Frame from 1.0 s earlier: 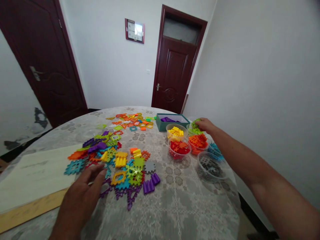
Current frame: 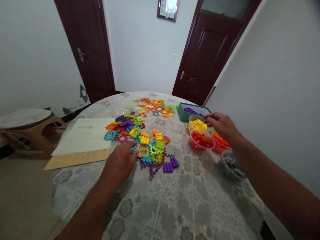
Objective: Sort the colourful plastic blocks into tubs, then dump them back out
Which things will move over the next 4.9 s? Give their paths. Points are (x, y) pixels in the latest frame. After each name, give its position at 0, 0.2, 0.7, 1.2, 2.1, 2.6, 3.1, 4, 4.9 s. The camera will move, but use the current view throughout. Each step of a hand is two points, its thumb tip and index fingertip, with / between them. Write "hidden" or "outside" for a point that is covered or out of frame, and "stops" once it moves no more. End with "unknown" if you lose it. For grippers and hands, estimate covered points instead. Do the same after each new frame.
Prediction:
left hand: (136, 151)/(137, 145) (139, 156)/(141, 148) (144, 158)/(147, 150) (147, 164)/(149, 157) (156, 169)/(154, 167) (151, 167)/(153, 161) (129, 165)/(129, 165) (172, 182)/(175, 173) (173, 182)/(175, 169)
right hand: (206, 121)/(203, 120) (180, 156)/(176, 150) (174, 173)/(171, 166) (176, 168)/(172, 160) (172, 157)/(165, 160) (164, 165)/(162, 160) (168, 163)/(166, 156) (172, 153)/(164, 158) (173, 151)/(166, 159)

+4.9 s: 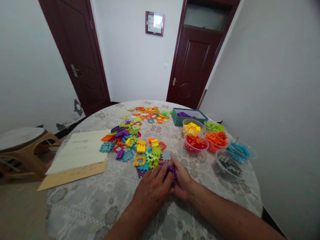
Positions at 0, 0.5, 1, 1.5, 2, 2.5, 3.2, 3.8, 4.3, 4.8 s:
bunch of purple blocks: (171, 171) (170, 170) (170, 174) (180, 153) (190, 111) (181, 116) (181, 116) (181, 116) hidden hidden
bunch of lime green gear blocks: (154, 157) (154, 157) (154, 157) (154, 157) (154, 157) (154, 157) (154, 157) (152, 165) (153, 165) (155, 159)
left hand: (171, 187)/(172, 174) (172, 186)/(172, 171) (166, 182)/(170, 168) (155, 170)/(157, 164) (146, 164)/(149, 159) (136, 161)/(138, 157) (136, 165)/(141, 158) (145, 170)/(149, 162) (147, 173)/(149, 169) (146, 169)/(147, 168)
right hand: (169, 157)/(162, 165) (169, 158)/(161, 163) (165, 164)/(161, 161) (176, 154)/(171, 146) (188, 108)/(189, 107) (190, 104)/(191, 101) (161, 162)/(155, 154) (160, 164)/(160, 163) (162, 161)/(157, 156) (164, 154)/(161, 154)

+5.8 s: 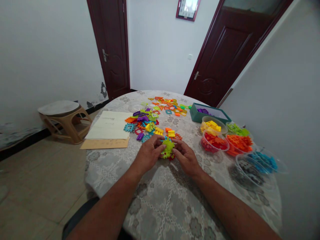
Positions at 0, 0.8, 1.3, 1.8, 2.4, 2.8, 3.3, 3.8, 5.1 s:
bunch of lime green gear blocks: (168, 148) (166, 149) (166, 151) (167, 151) (167, 151) (167, 152) (161, 147) (153, 140) (167, 150)
left hand: (166, 146)/(166, 140) (162, 145)/(162, 140) (165, 147)/(165, 142) (167, 150)/(168, 144) (168, 153)/(169, 147) (170, 150)/(169, 149) (163, 147)/(163, 142) (156, 141)/(153, 136) (170, 156)/(172, 142)
right hand: (173, 150)/(171, 141) (173, 153)/(175, 141) (168, 159)/(169, 145) (168, 161)/(168, 147) (169, 162)/(167, 146) (171, 160)/(168, 146) (175, 153)/(172, 141) (167, 160)/(162, 151) (169, 155)/(167, 147)

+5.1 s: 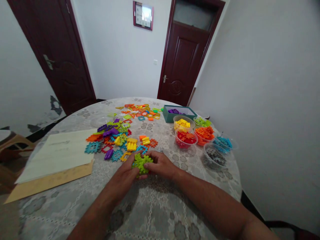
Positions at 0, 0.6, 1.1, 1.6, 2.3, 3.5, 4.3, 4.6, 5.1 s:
bunch of lime green gear blocks: (142, 163) (182, 127) (202, 122) (202, 122) hidden hidden hidden hidden hidden
grey square block: hidden (159, 154) (159, 154) (159, 154) (159, 157) (145, 169) (220, 149) (217, 154) hidden
left hand: (143, 169)/(145, 153) (134, 154)/(132, 149) unknown
right hand: (143, 167)/(141, 159) (185, 129)/(183, 127) (209, 120)/(208, 119) (209, 117)/(206, 115) (162, 162)/(156, 154) (144, 180)/(141, 166) (217, 151)/(218, 144) (221, 154)/(224, 152) (172, 164)/(169, 158)

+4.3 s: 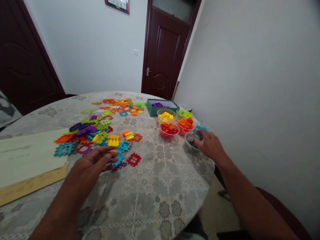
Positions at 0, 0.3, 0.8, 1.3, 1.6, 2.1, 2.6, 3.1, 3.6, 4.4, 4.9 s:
bunch of blue blocks: (122, 153) (122, 153) (122, 153) (121, 160) (121, 159) (117, 158) (114, 155) (113, 160) (118, 158) (129, 158) (132, 157)
left hand: (115, 152)/(114, 150) (101, 150)/(101, 148) (106, 166)/(110, 154) (115, 172)/(119, 167) (116, 172)/(119, 167) (109, 165)/(108, 168) (102, 152)/(103, 155) (114, 163)/(112, 150) (119, 159)/(120, 148) (127, 157)/(127, 147) (132, 161)/(132, 150)
right hand: (195, 139)/(196, 133) (199, 141)/(202, 139) (156, 155)/(152, 150) (127, 155)/(122, 149) (124, 155)/(123, 146) (129, 159)/(125, 151) (132, 156)/(129, 147) (122, 164)/(117, 152) (112, 171)/(113, 154) (130, 173)/(128, 151) (134, 163)/(135, 151)

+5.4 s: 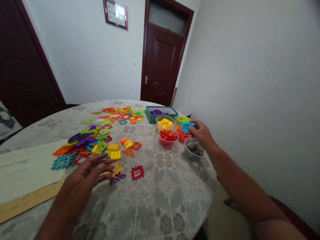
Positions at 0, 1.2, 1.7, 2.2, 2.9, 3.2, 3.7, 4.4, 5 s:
bunch of blue blocks: (187, 127) (193, 139) hidden hidden hidden hidden hidden hidden hidden
red square block: (138, 173) (138, 173) (137, 175) (138, 171) (126, 176) (113, 169) (111, 168) (113, 170) (121, 172)
yellow square frame block: (115, 170) (115, 170) (115, 171) (116, 172) (120, 179) (114, 180) (113, 180) (116, 178) hidden
orange square block: (136, 146) (136, 146) (136, 146) (136, 146) (136, 146) (137, 148) (136, 148) (140, 154) (125, 174)
left hand: (109, 162)/(107, 156) (96, 175)/(99, 166) (114, 183)/(115, 167) (115, 184)/(118, 164) (121, 178)/(124, 177) (110, 172)/(112, 171) (112, 169)/(112, 167) (114, 170)/(114, 163) (125, 176)/(129, 167)
right hand: (187, 128)/(188, 122) (157, 161)/(155, 159) (133, 183)/(130, 174) (134, 179)/(135, 170) (130, 168)/(130, 165) (140, 158)/(137, 149) (139, 158)/(137, 149) (139, 161)/(138, 155) (127, 184)/(118, 169)

